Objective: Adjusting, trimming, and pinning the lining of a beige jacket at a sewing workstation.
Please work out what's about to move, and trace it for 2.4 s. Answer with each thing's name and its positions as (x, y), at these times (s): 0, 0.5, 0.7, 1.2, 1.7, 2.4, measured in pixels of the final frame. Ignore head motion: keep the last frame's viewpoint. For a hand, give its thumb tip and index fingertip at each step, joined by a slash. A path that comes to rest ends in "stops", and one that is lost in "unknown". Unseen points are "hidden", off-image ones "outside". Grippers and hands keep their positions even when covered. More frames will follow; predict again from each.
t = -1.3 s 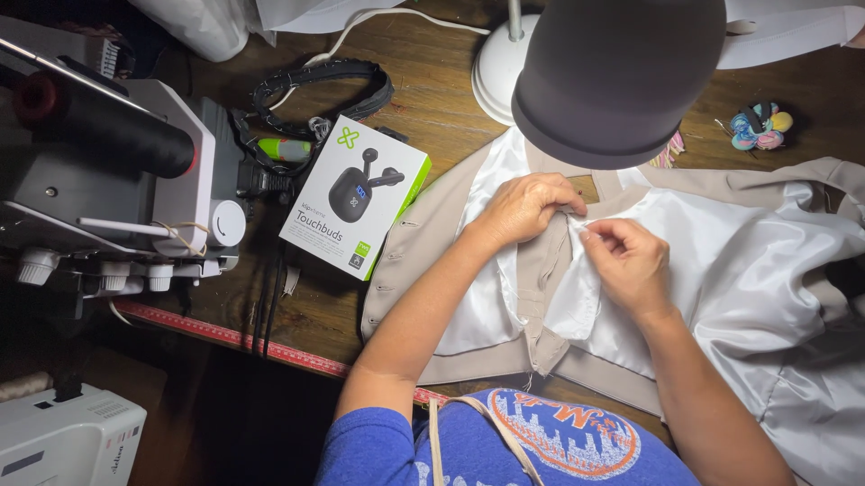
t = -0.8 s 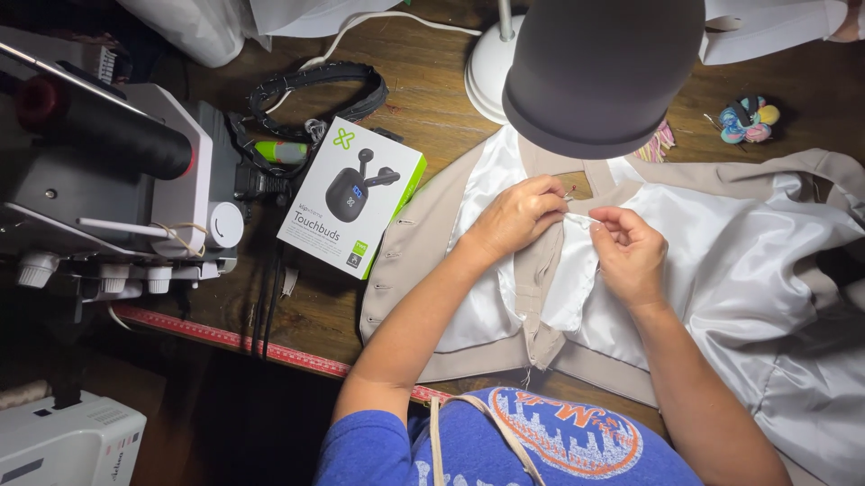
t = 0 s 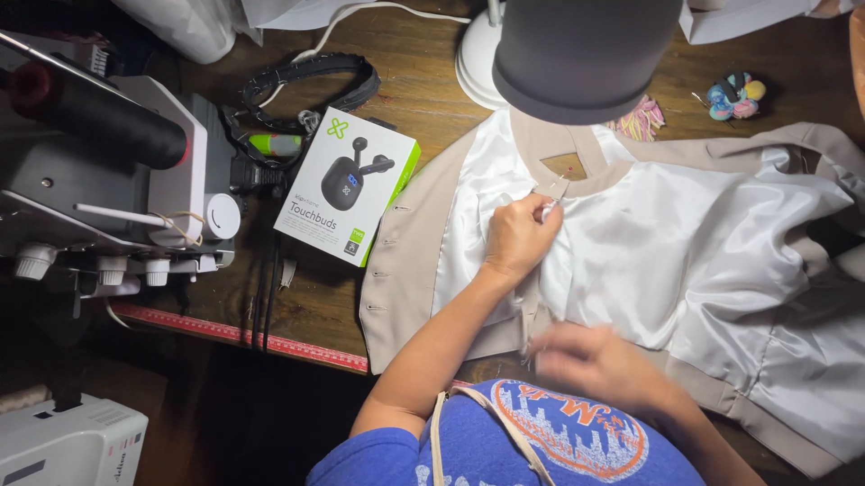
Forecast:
beige jacket with white satin lining: (615, 252) (624, 256) (621, 256) (639, 261) (616, 259) (605, 254)
green thread snips: hidden (449, 420) (449, 420) (449, 420) (524, 361) (648, 264)
left hand: (557, 213)/(551, 208) (560, 212)/(565, 207) (552, 219)/(561, 223) (564, 212)/(570, 212) (555, 211)/(558, 207) (555, 226)/(557, 221)
right hand: (545, 334)/(540, 328) (494, 412)/(527, 421) (584, 450)/(550, 444) (649, 450)/(582, 419) outside (631, 309)/(612, 265)

